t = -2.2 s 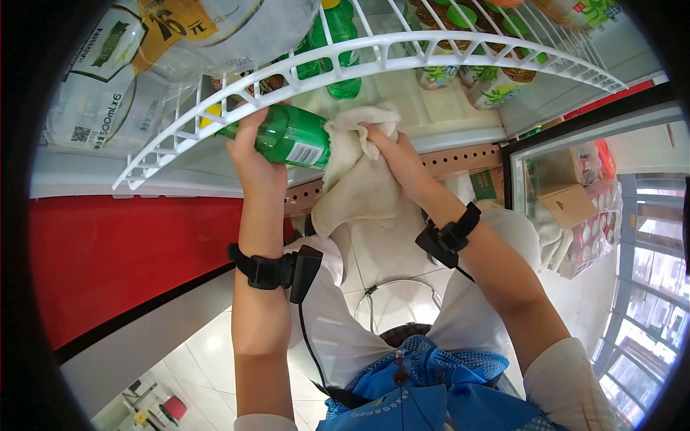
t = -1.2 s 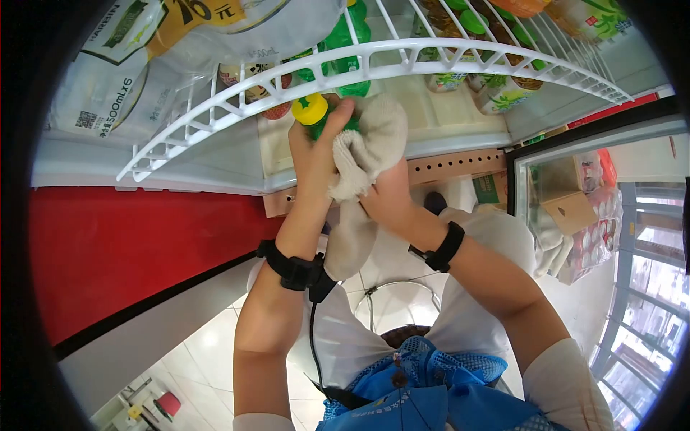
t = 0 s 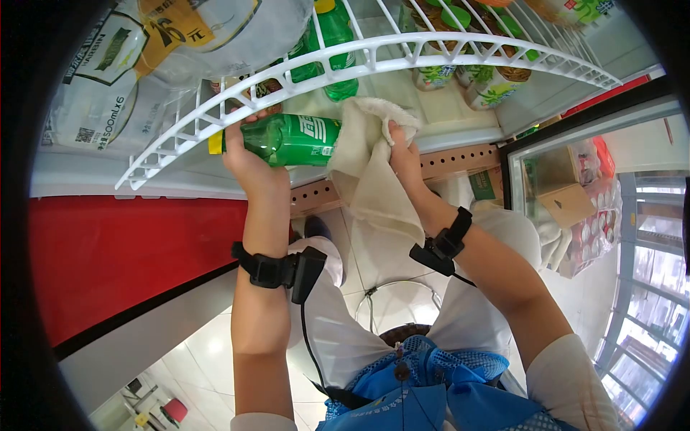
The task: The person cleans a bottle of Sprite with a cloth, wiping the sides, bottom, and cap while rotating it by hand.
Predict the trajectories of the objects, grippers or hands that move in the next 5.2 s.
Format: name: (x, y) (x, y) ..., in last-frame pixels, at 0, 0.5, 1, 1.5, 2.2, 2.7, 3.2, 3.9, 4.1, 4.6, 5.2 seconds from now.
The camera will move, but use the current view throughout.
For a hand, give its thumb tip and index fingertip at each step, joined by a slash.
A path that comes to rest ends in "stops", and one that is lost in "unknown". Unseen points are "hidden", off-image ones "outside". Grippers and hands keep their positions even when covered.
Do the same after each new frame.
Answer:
green Sprite bottle with yellow cap: (291, 140) (293, 143) (324, 161) (299, 156) (289, 138) (313, 127) (310, 134) (339, 165) (335, 169) (298, 129) (309, 144)
off-white cloth: (370, 167) (356, 167) (367, 191) (369, 193) (333, 172) (344, 157) (346, 171) (379, 190) (396, 195) (377, 179) (384, 181)
left hand: (232, 115)/(244, 113) (256, 109)/(255, 105) (334, 123)/(327, 122) (252, 108)/(261, 109) (274, 111)/(271, 103) (342, 118)/(330, 110) (337, 112)/(324, 110) (356, 139)/(343, 132) (349, 143)/(342, 135) (296, 103)/(281, 95) (312, 122)/(299, 106)
right hand: (391, 121)/(381, 125) (372, 136)/(369, 135) (360, 129)/(337, 143) (364, 149)/(344, 172) (339, 156)/(344, 150) (330, 166)/(336, 125) (336, 144)/(331, 128) (356, 128)/(330, 131) (353, 151)/(333, 142) (361, 136)/(344, 128) (382, 124)/(379, 133)

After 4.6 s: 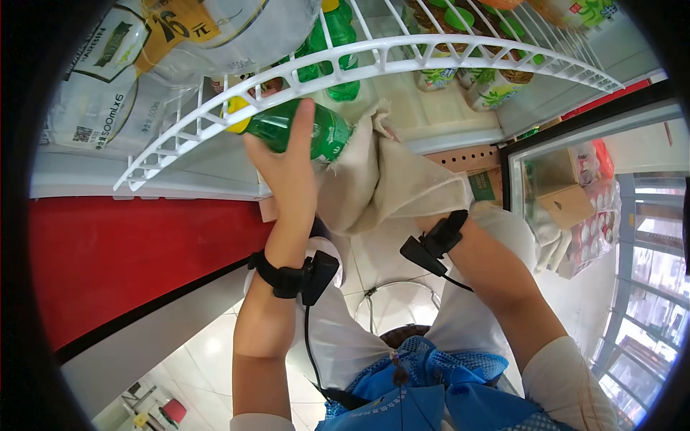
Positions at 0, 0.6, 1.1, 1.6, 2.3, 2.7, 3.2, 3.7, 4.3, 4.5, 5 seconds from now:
green Sprite bottle with yellow cap: (302, 129) (313, 144) (314, 140) (320, 138) (325, 147) (347, 140) (350, 153) (320, 159) (318, 169) (296, 169) (290, 179)
off-white cloth: (379, 180) (386, 182) (377, 187) (371, 198) (382, 192) (386, 197) (383, 197) (365, 222) (389, 211) (386, 210) (379, 208)
left hand: (300, 102)/(284, 94) (317, 122)/(303, 106) (332, 123)/(314, 108) (341, 123)/(325, 112) (356, 142)/(292, 99) (377, 146)/(324, 115) (359, 153)/(354, 143) (321, 133)/(316, 131) (324, 141)/(325, 136) (294, 132)/(293, 124) (278, 140)/(276, 136)
right hand: (364, 137)/(347, 128) (384, 125)/(380, 133) (363, 137)/(360, 140) (356, 133)/(354, 131) (379, 138)/(350, 143) (385, 151)/(377, 154) (381, 145)/(370, 141) (367, 180)/(351, 181) (356, 207)/(346, 190) unknown

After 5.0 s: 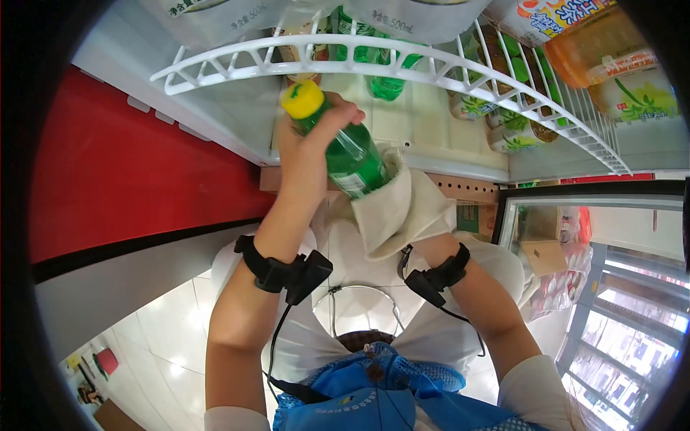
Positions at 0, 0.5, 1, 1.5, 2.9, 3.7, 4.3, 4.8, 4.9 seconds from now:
green Sprite bottle with yellow cap: (347, 153) (338, 137) (378, 160) (356, 162) (345, 108) (354, 115) (361, 125) (345, 114) (340, 116)
off-white cloth: (399, 210) (399, 198) (409, 210) (385, 210) (387, 174) (380, 182) (401, 199) (392, 190) (394, 189)
left hand: (355, 110)/(348, 105) (320, 95)/(316, 92) (408, 152)/(394, 140) (367, 112)/(370, 119) (381, 113)/(333, 91) (384, 110)/(355, 96) (385, 119)/(368, 100) (378, 109)/(327, 86) (376, 108)/(328, 85)
right hand: (370, 177)/(365, 168) (384, 166)/(373, 166) (419, 141)/(382, 134) (376, 176)/(368, 167) (357, 179)/(360, 145) (356, 171)/(366, 144) (386, 173)/(382, 151) (366, 181)/(371, 157) (369, 179)/(371, 153)

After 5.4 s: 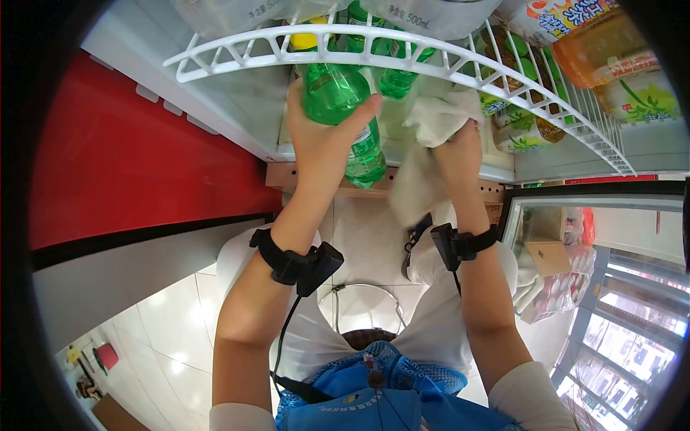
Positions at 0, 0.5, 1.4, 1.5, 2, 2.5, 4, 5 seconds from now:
green Sprite bottle with yellow cap: (345, 119) (360, 128) (334, 106) (346, 109) (390, 142) (393, 141) (351, 130) (381, 135)
off-white cloth: (429, 145) (417, 150) (369, 188) (378, 183) (387, 236) (383, 226) (380, 222) (409, 171)
left hand: (375, 98)/(332, 77) (393, 113)/(357, 89) (369, 98)/(325, 81) (381, 107)/(338, 84) (422, 151)/(401, 107) (427, 156)/(394, 100) (379, 107)/(344, 88) (415, 137)/(373, 100)
right hand: (422, 128)/(445, 115) (412, 130)/(412, 119) (359, 180)/(360, 160) (373, 172)/(370, 151) (405, 157)/(378, 163) (409, 159)/(383, 159) (381, 148)/(350, 156) (405, 143)/(385, 139)

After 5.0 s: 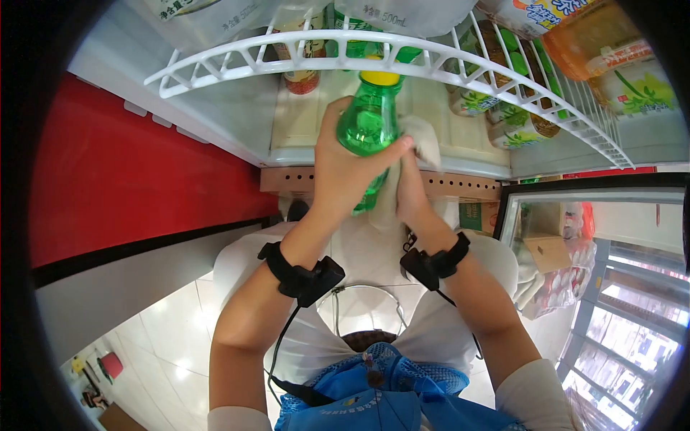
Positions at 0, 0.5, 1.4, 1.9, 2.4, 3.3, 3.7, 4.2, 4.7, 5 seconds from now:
green Sprite bottle with yellow cap: (369, 138) (346, 130) (343, 121) (364, 142) (352, 137) (324, 128) (318, 119) (343, 125) (312, 112) (331, 118)
off-white cloth: (401, 172) (402, 152) (379, 193) (403, 215) (398, 209) (366, 227) (361, 204) (359, 217) (392, 164) (362, 204)
left hand: (404, 139)/(360, 103) (376, 108)/(350, 99) (373, 112)/(343, 98) (385, 123)/(376, 108) (370, 110)/(350, 100) (344, 100)/(303, 81) (342, 91)/(298, 84) (374, 112)/(311, 75) (314, 83)/(278, 78) (355, 102)/(309, 81)
right hand: (396, 144)/(376, 141) (402, 139)/(396, 131) (367, 189)/(366, 142) (383, 181)/(373, 149) (369, 186)/(366, 161) (371, 162)/(342, 170) (383, 157)/(367, 152) (375, 159)/(342, 169) (386, 164)/(392, 140) (387, 144)/(356, 146)

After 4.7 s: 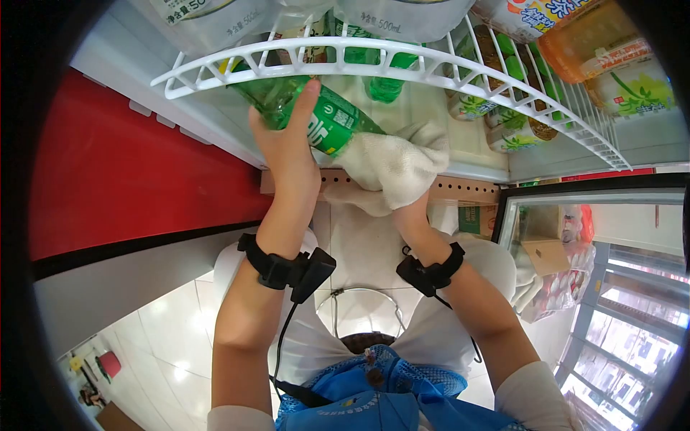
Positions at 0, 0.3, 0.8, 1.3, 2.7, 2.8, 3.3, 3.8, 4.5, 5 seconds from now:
green Sprite bottle with yellow cap: (313, 115) (331, 122) (319, 115) (319, 124) (338, 149) (343, 153) (350, 153) (382, 183) (369, 156) (378, 180)
off-white cloth: (390, 167) (361, 205) (402, 160) (380, 193) (369, 210) (369, 212) (373, 204) (404, 214) (391, 180) hidden
left hand: (314, 87)/(280, 83) (353, 106)/(309, 85) (281, 79)/(294, 69) (287, 90)/(300, 82) (361, 127)/(345, 119) (367, 129)/(351, 121) (371, 133)/(360, 130) (413, 168)/(402, 164) (387, 136)/(381, 117) (409, 167)/(402, 161)
right hand: (384, 166)/(390, 143) (386, 147)/(355, 149) (409, 152)/(419, 136) (414, 131)/(391, 128) (384, 155)/(378, 148) (381, 159)/(379, 151) (337, 210)/(344, 196) (396, 151)/(371, 156) (392, 144)/(373, 138) unknown

